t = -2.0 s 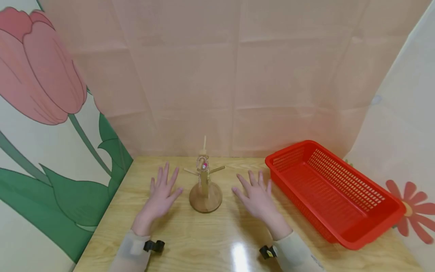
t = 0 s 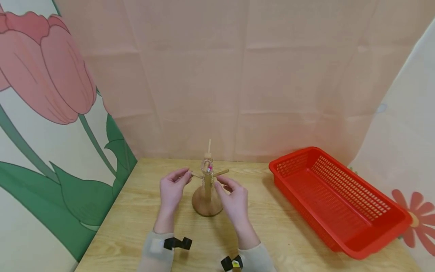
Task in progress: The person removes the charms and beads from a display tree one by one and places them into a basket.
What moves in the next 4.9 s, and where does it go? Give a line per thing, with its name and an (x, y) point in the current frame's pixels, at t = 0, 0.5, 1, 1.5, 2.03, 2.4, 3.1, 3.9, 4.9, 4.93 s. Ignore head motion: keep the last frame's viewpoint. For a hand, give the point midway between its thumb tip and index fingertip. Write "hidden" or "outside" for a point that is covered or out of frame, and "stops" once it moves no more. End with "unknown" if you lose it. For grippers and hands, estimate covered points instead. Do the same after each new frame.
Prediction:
gold beaded bracelet with clover charm: (213, 181) (213, 181) (213, 181) (215, 182) (214, 182) (215, 181) (217, 180) (228, 176) (236, 174) (236, 174)
right hand: (224, 180) (222, 181) (223, 182) (223, 181) (223, 180) (223, 179) (228, 177) (238, 173) (247, 170) (247, 169)

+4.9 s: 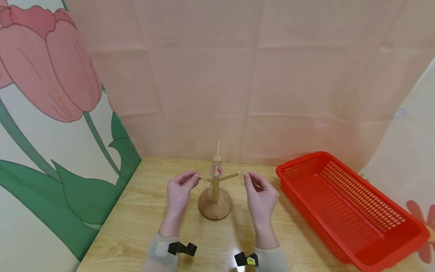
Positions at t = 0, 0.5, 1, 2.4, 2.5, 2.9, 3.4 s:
gold beaded bracelet with clover charm: (243, 178) (244, 178) (247, 176) (292, 166) (295, 166) (301, 168) (307, 170)
right hand: (254, 174) (256, 174) (257, 172) (308, 158) (311, 158) (316, 163) (322, 164)

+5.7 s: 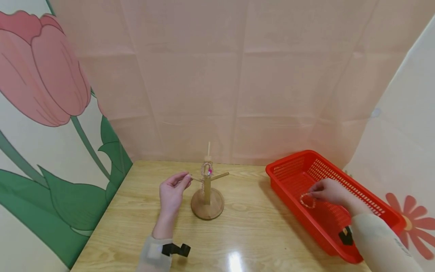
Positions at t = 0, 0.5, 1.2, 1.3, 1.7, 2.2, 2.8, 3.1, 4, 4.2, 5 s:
right hand: (317, 195) (318, 195) (320, 192) (320, 191) (320, 191) (316, 187) (309, 176) (306, 174) (273, 169) (263, 171) (249, 178)

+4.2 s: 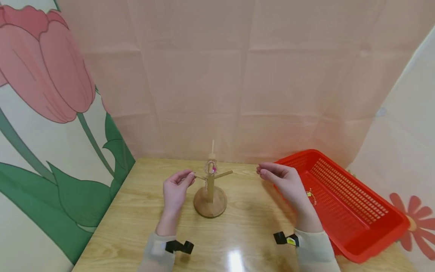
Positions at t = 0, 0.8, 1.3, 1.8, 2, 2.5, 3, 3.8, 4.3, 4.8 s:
right hand: (267, 169) (253, 176) (252, 178) (253, 178) (253, 178) (242, 180) (231, 173) (223, 166) stops

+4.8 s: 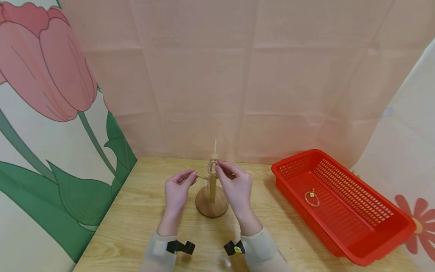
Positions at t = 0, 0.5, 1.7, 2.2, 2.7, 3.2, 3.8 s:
pink beaded bracelet: (213, 168) (213, 168) (213, 174) (212, 177) (212, 179) (213, 182) (214, 183)
right hand: (225, 165) (225, 165) (225, 171) (225, 172) (225, 175) stops

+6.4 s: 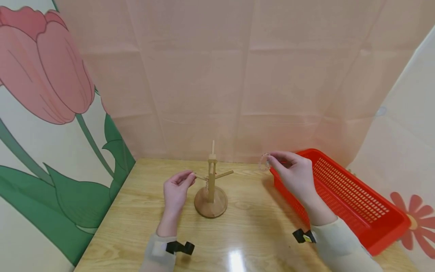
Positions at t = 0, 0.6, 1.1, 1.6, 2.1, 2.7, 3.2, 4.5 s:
pink beaded bracelet: (265, 162) (285, 162) (307, 168) (321, 178) (322, 193) (327, 199) (329, 202) (327, 203)
right hand: (276, 157) (296, 156) (320, 163) (332, 175) (331, 189) (336, 194) (338, 197) (332, 197)

